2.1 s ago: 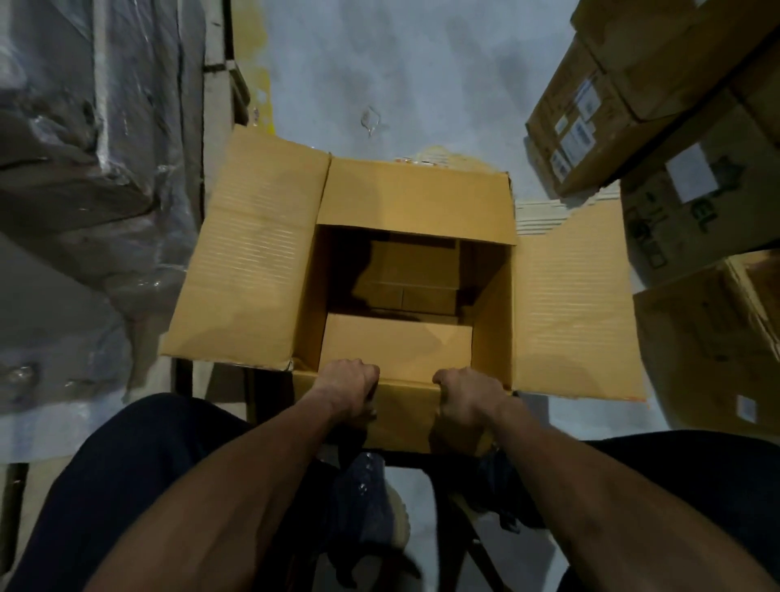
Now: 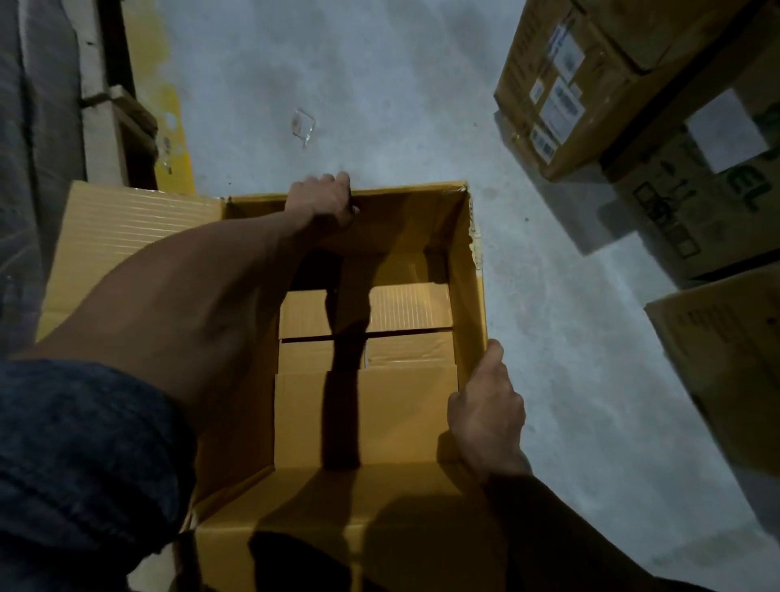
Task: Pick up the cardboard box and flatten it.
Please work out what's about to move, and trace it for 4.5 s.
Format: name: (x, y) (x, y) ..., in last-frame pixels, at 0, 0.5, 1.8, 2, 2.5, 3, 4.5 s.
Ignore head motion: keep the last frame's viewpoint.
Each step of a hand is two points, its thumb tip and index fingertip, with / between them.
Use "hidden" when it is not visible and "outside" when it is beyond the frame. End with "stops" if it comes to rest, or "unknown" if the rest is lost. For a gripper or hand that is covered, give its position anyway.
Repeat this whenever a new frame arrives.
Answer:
brown cardboard box with orange tape and hazard label: (353, 354) (349, 355) (338, 321) (347, 345) (338, 319) (349, 310) (394, 317)
left hand: (348, 215)/(335, 185) (238, 338)/(182, 284) (142, 338)/(123, 335) (129, 352)/(87, 321) (446, 464)/(429, 388) (455, 470)/(438, 383) (180, 281)/(12, 176)
right hand: (465, 384)/(492, 343) (475, 381)/(494, 345) (580, 345)/(571, 350) (612, 387)/(604, 391) (611, 381)/(586, 358) (622, 361)/(587, 336) (684, 373)/(686, 324)

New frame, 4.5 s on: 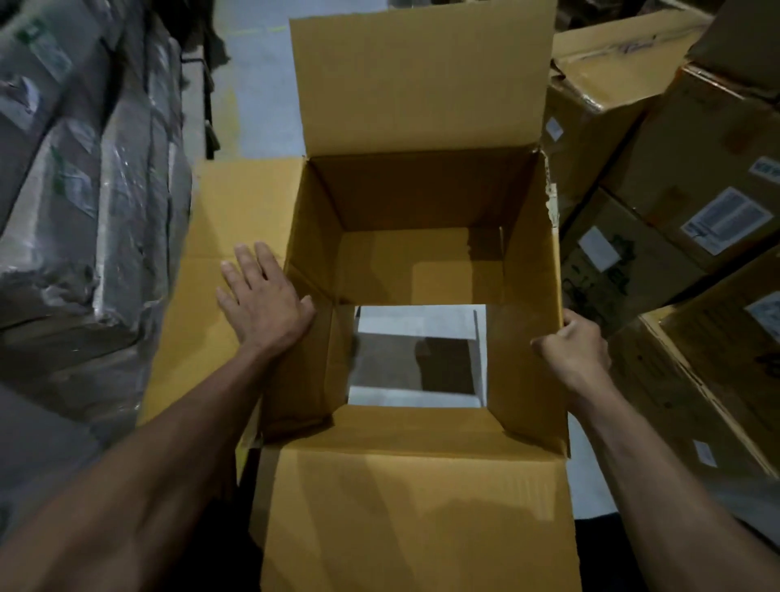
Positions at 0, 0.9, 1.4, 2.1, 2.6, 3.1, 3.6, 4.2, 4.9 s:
brown cardboard box with orange tape and hazard label: (414, 311) (419, 338) (429, 337) (480, 362) (502, 307) (384, 238) (351, 200) (385, 225) (399, 300)
left hand: (308, 297)/(254, 246) (293, 318)/(288, 302) (316, 340)/(327, 321) (494, 421)/(459, 337) (460, 324)/(468, 303) (364, 203)/(346, 221) (299, 146)/(280, 165) (325, 167)/(335, 207) (350, 349)/(348, 371)
right hand: (538, 333)/(539, 315) (545, 322)/(554, 296) (564, 311)/(568, 298) (573, 315)/(577, 299) (567, 256)/(553, 257) (478, 302)/(495, 284) (478, 346)/(479, 348) (471, 302)/(477, 298) (443, 343)/(449, 327)

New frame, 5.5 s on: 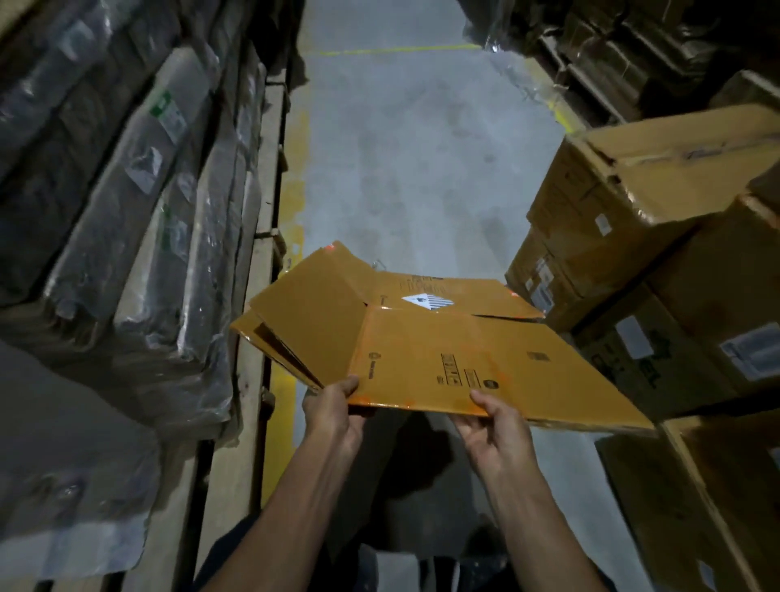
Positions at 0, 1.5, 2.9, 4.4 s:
brown cardboard box with orange tape and hazard label: (427, 339) hidden outside outside

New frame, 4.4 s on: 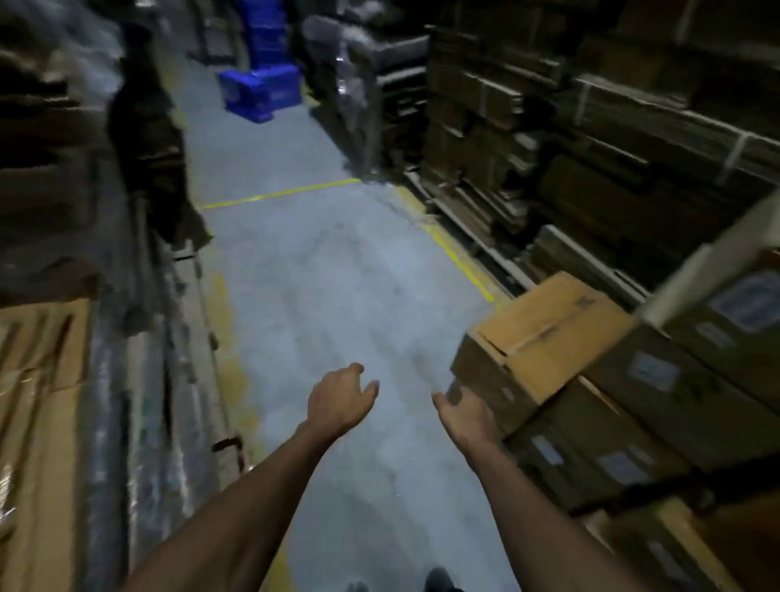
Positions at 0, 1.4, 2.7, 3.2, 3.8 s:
long boAt cardboard box with Flipkart tape: (539, 348) (550, 330) (453, 373) (384, 487) (429, 499)
left hand: (375, 378)/(358, 364) (502, 339)/(484, 327) (421, 417)/(394, 426) (353, 537)/(334, 555) (410, 584)/(385, 590)
right hand: (434, 389)/(457, 392) (538, 367)/(540, 374) (487, 437)/(498, 439) (432, 533)/(443, 531) (478, 575)/(491, 562)

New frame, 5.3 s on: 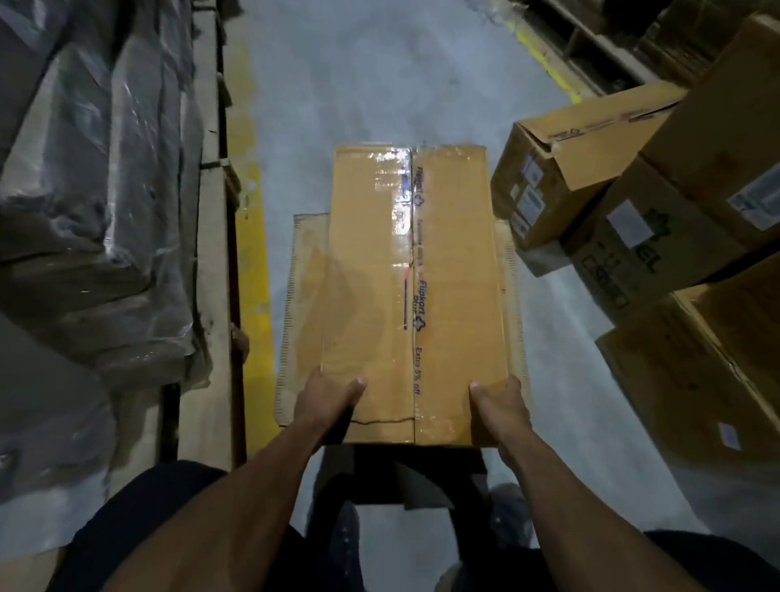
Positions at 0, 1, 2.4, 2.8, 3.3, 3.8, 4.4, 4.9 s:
long boAt cardboard box with Flipkart tape: (412, 293) (370, 269) (399, 270) (402, 283) (444, 298) (400, 285) (373, 283) (391, 290)
left hand: (367, 377)/(337, 381) (420, 330)/(384, 292) (409, 304)/(370, 294) (444, 330)/(410, 303) (378, 346)/(349, 317) (309, 322)/(303, 341) (290, 326)/(293, 349) (300, 332)/(300, 353)
right hand: (474, 380)/(499, 378) (458, 353)/(438, 365) (470, 324)/(456, 333) (455, 284)/(453, 314) (519, 342)/(535, 350) (468, 330)/(476, 333) (362, 348)/(379, 349) (454, 332)/(473, 326)

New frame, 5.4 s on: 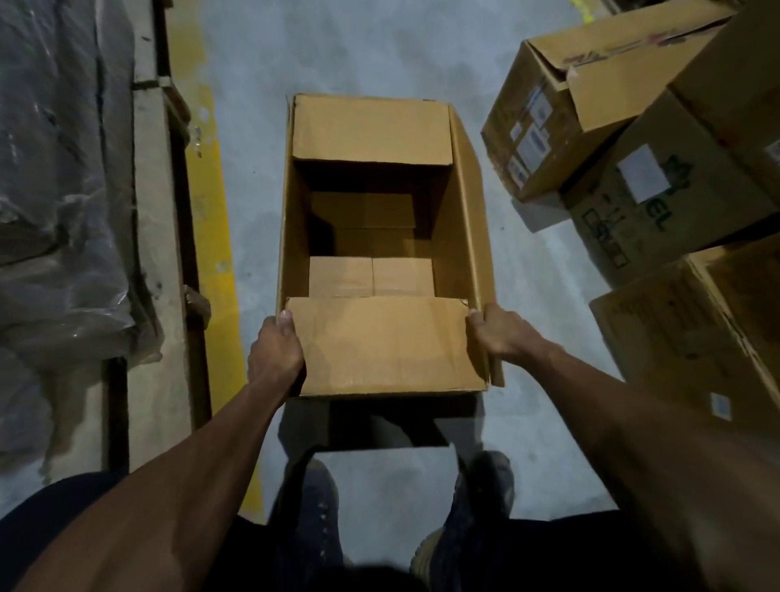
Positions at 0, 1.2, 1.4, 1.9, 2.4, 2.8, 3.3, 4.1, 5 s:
long boAt cardboard box with Flipkart tape: (378, 250) (366, 261) (367, 268) (372, 262) (373, 279) (371, 323) (373, 310) (372, 294) (372, 293)
left hand: (279, 310)/(280, 324) (353, 295)/(323, 329) (360, 396)/(342, 398) (372, 410)/(353, 402) (366, 434)/(353, 425) (362, 496)/(349, 462) (361, 236)/(371, 253) (363, 134)/(360, 138) (387, 169)/(373, 147)
right hand: (469, 305)/(477, 318) (402, 317)/(428, 338) (415, 429)/(412, 409) (414, 410)/(413, 390) (423, 428)/(413, 414) (424, 480)/(405, 447) (459, 327)/(477, 303) (454, 343)/(469, 312) (453, 340)/(466, 310)

